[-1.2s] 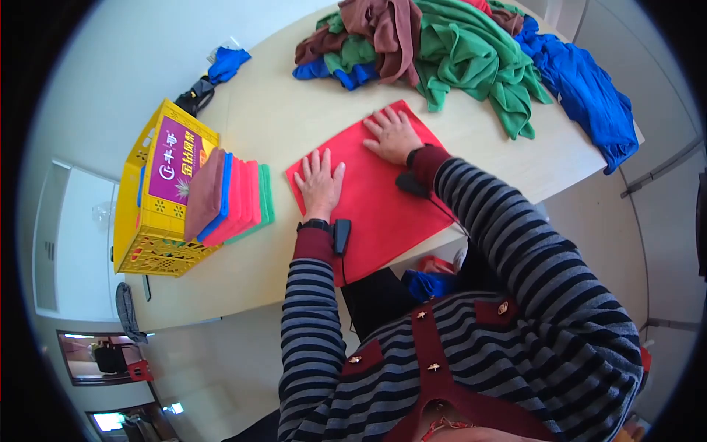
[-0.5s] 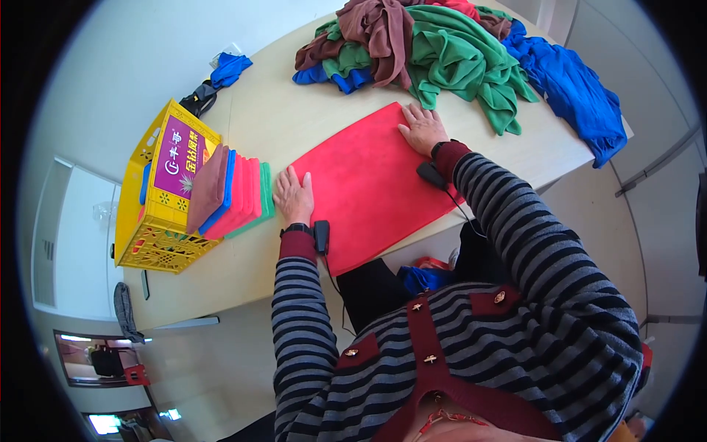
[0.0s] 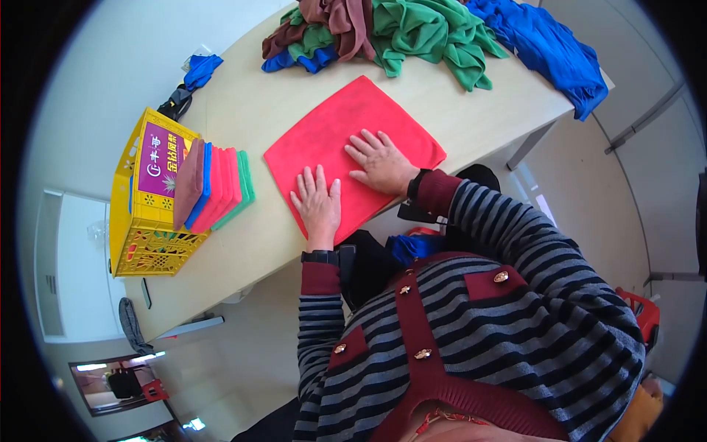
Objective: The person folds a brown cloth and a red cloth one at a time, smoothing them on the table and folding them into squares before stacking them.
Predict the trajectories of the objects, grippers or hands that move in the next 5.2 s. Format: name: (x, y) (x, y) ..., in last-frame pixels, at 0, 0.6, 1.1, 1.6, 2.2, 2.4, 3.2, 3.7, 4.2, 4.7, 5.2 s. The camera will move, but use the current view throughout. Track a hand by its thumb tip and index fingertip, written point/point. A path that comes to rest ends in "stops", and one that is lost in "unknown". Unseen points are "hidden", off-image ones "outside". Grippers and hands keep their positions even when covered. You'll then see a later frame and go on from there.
red cloth: (350, 154) (350, 154) (350, 154) (346, 158) (346, 167) stops
left hand: (336, 182)/(315, 166) (318, 208)/(297, 193) (331, 244)/(325, 227) (304, 236)/(304, 224) (276, 185)/(275, 186) (281, 179)/(279, 180) (289, 210)/(272, 202) (297, 210)/(278, 201) (369, 214)/(360, 191) (313, 238)/(304, 224) (329, 182)/(316, 166)
right hand: (354, 170)/(351, 141) (417, 142)/(416, 118) (413, 195)/(404, 156) (425, 161)/(413, 147) (380, 117)/(383, 112) (376, 113)/(382, 106) (402, 125)/(405, 119) (403, 127)/(404, 114) (343, 186)/(341, 158) (395, 148)/(389, 122) (350, 164)/(346, 139)

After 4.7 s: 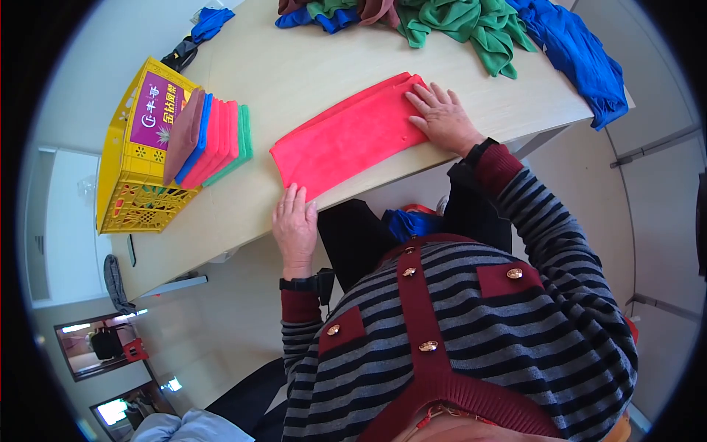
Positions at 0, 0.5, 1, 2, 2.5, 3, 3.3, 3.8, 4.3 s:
red cloth: (353, 135) (353, 135) (353, 135) (346, 141) (350, 136) (372, 124) stops
left hand: (312, 203)/(303, 187) (335, 145)/(323, 126) (304, 159)/(282, 144) (275, 157)/(278, 145) (304, 110)/(305, 109) (394, 102)/(385, 106) (407, 102)/(396, 109) (364, 141)/(357, 123) (374, 150)/(348, 118)
right hand: (411, 119)/(408, 92) (360, 129)/(360, 103) (399, 104)/(400, 80) (340, 148)/(340, 118) (353, 193)/(344, 165) (376, 204)/(363, 183) (380, 198)/(371, 187) (383, 201)/(368, 179) (348, 133)/(349, 109)

